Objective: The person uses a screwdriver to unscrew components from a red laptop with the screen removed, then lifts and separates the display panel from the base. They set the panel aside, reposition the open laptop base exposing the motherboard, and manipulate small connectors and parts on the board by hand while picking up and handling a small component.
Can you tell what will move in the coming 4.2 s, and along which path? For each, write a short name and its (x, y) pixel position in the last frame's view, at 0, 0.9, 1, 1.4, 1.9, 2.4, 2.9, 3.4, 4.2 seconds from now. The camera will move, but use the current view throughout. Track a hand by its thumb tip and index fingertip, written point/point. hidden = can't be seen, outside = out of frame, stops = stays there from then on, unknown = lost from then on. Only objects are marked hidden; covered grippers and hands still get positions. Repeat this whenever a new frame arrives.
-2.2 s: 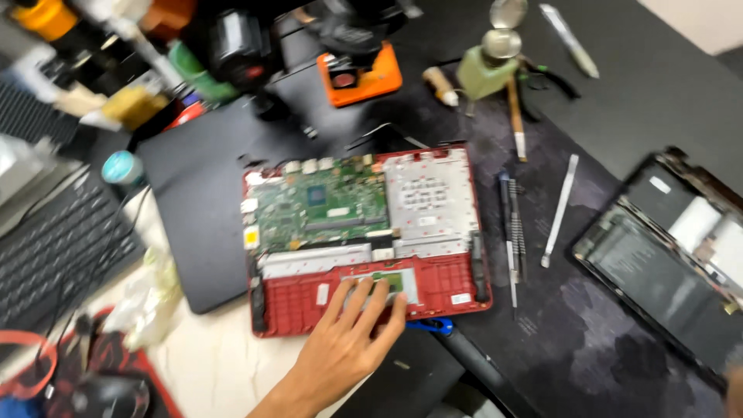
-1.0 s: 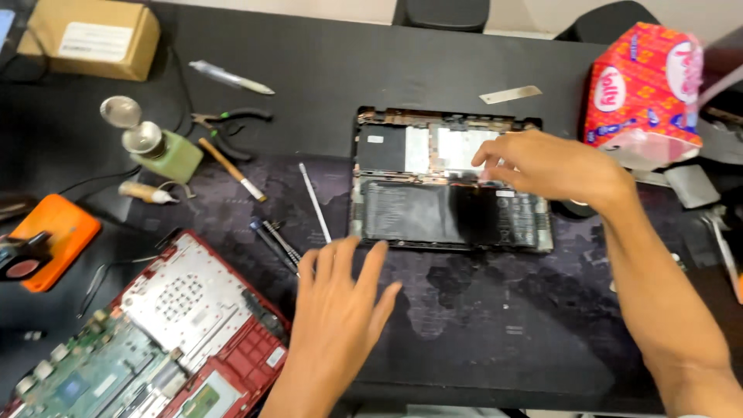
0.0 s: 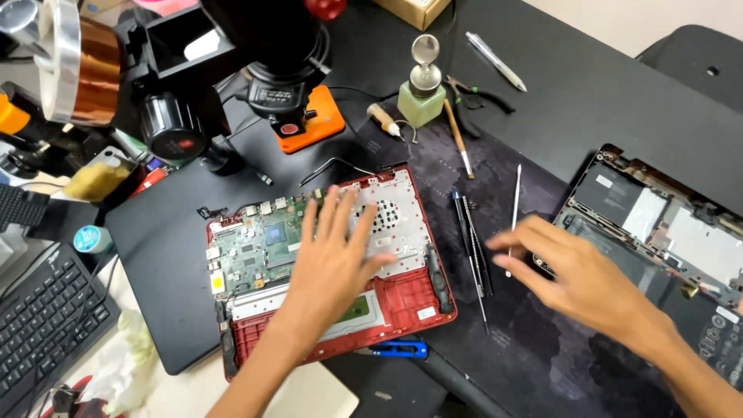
red laptop base with exposed motherboard: (329, 269) (307, 289) (308, 288) (308, 285) (312, 291) (314, 290) (317, 278) stops
left hand: (391, 256)/(366, 205) (411, 358)/(392, 262) (412, 354)/(392, 258) (359, 313)/(334, 243) (180, 260)/(187, 217) (192, 290)/(188, 248) (203, 277)/(204, 244) (380, 214)/(380, 196) (385, 223)/(387, 210)
right hand: (499, 268)/(494, 244) (386, 184)/(392, 201) (385, 188)/(392, 199) (375, 205)/(383, 171) (274, 405)/(239, 334) (277, 395)/(240, 335) (297, 360)/(280, 304) (440, 234)/(455, 210) (430, 225)/(432, 208)

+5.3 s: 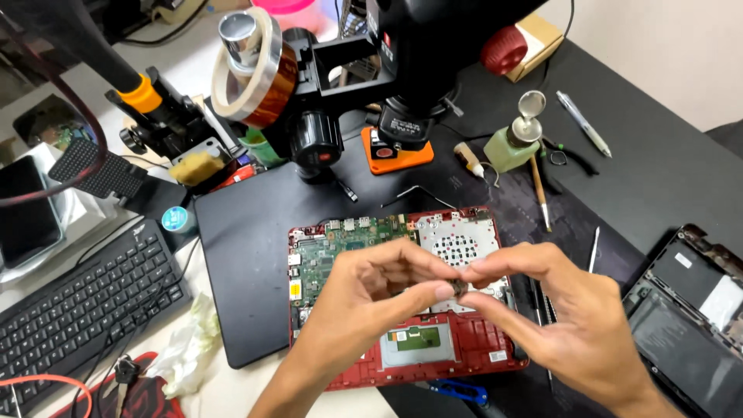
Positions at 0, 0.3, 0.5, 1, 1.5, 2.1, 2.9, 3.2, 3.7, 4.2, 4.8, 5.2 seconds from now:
small dark metal hinge bracket: (459, 286) (464, 288) (466, 290) (464, 289) (461, 282) (465, 278) (466, 286) (466, 285) (463, 286) (468, 289) (479, 297) (486, 311)
left hand: (444, 289)/(448, 274) (447, 295)/(451, 279) (449, 299)/(457, 280) (455, 303)/(454, 281) (457, 297)/(448, 282) (453, 291)/(453, 275) (452, 288)/(460, 275) (450, 286)/(460, 272) (448, 283)/(455, 273) (455, 292)/(463, 276) (460, 302)/(466, 287) (460, 311)/(472, 300)
right hand: (474, 303)/(487, 263) (485, 304)/(491, 268) (489, 301)/(495, 277) (481, 297)/(489, 278) (481, 299)/(486, 275) (491, 293)/(494, 270) (472, 289)/(469, 270) (481, 263)/(473, 247) (507, 294)/(502, 269) (496, 295)/(499, 275) (491, 303)/(503, 284) (503, 311)/(506, 291)

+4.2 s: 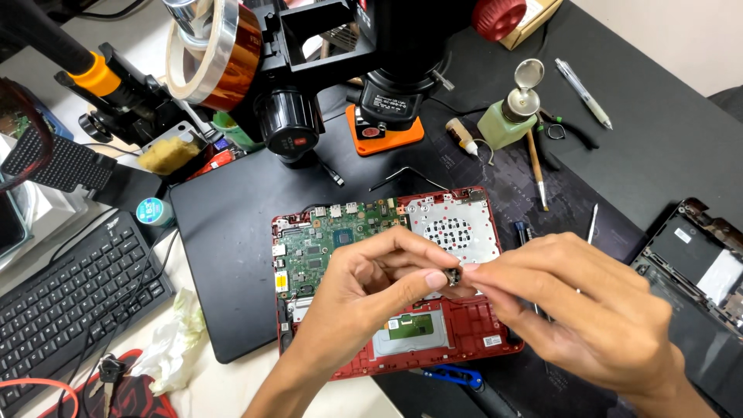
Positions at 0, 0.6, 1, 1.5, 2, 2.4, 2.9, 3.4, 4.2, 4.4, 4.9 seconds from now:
small dark metal hinge bracket: (453, 276) (465, 285) (471, 299) (480, 310) (477, 315) (476, 317) (475, 314) (478, 316) (444, 274) (436, 264) (436, 264)
left hand: (439, 280)/(448, 263) (444, 290)/(451, 274) (444, 300)/(457, 288) (449, 313)/(461, 305) (452, 320)/(464, 301) (452, 317)/(462, 302) (452, 313)/(468, 299) (460, 329)/(469, 302) (431, 275)/(432, 261) (444, 278)/(437, 259) (441, 262)/(439, 260)
right hand: (482, 282)/(484, 261) (477, 290)/(489, 270) (490, 298)/(492, 277) (497, 315)/(496, 292) (502, 316)/(499, 297) (502, 320)/(499, 301) (503, 316)/(499, 297) (503, 316)/(501, 298) (478, 257)/(477, 238) (468, 263)/(468, 243) (461, 270)/(453, 248)

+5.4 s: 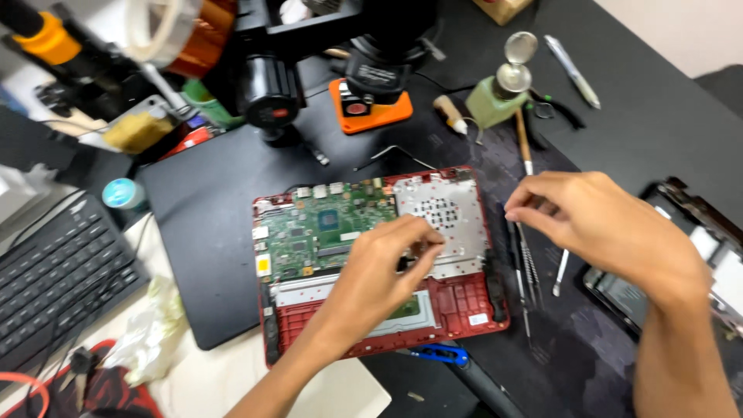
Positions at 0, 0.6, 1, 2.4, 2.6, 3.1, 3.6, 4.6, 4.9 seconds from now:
small dark metal hinge bracket: (432, 241) (432, 241) (432, 241) (448, 240) (447, 236) (444, 231) (435, 226) hidden hidden
black screwdriver with blue cap: (515, 261) (514, 261) (526, 235) (514, 250) (498, 253) (481, 248) (470, 247) (475, 220) (473, 226)
left hand: (439, 255)/(436, 245) (397, 239)/(408, 225) (379, 247)/(406, 219) (435, 249)/(438, 236) (433, 242)/(437, 234) (430, 237)/(435, 229) (423, 231)/(428, 224) (432, 258)/(432, 249) (440, 248)/(437, 227)
right hand: (507, 218)/(512, 208) (495, 231)/(511, 227) (506, 206)/(533, 211) (490, 271)/(466, 224) (494, 265)/(465, 221) (480, 260)/(459, 221) (459, 256)/(451, 220) (449, 229)/(448, 194) (446, 233)/(443, 214)

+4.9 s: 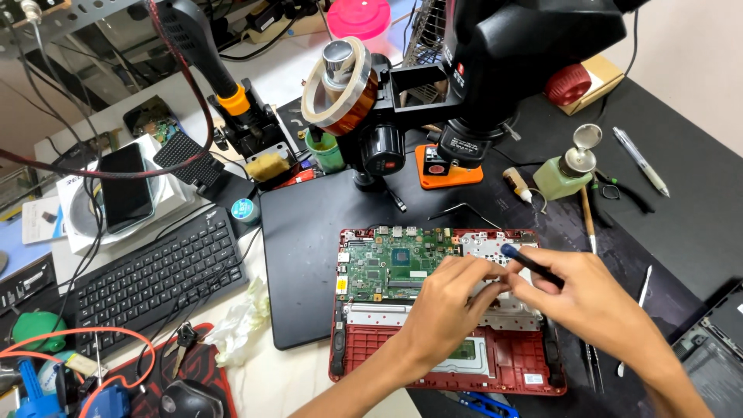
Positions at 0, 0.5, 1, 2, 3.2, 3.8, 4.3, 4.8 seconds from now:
black screwdriver with blue cap: (541, 271) (570, 232) (633, 242) (637, 243) (315, 206) (293, 212) (293, 216) (301, 207)
left hand: (503, 292)/(503, 272) (487, 268)/(489, 257) (475, 249)/(487, 249) (476, 253)/(487, 245) (313, 287)/(321, 269) stops
right hand: (508, 282)/(506, 265) (563, 251)/(545, 217) (666, 246)/(691, 231) (687, 243)/(685, 220) (320, 209)/(328, 176) (295, 218)/(301, 185) (294, 213)/(300, 189) (298, 216)/(306, 192)

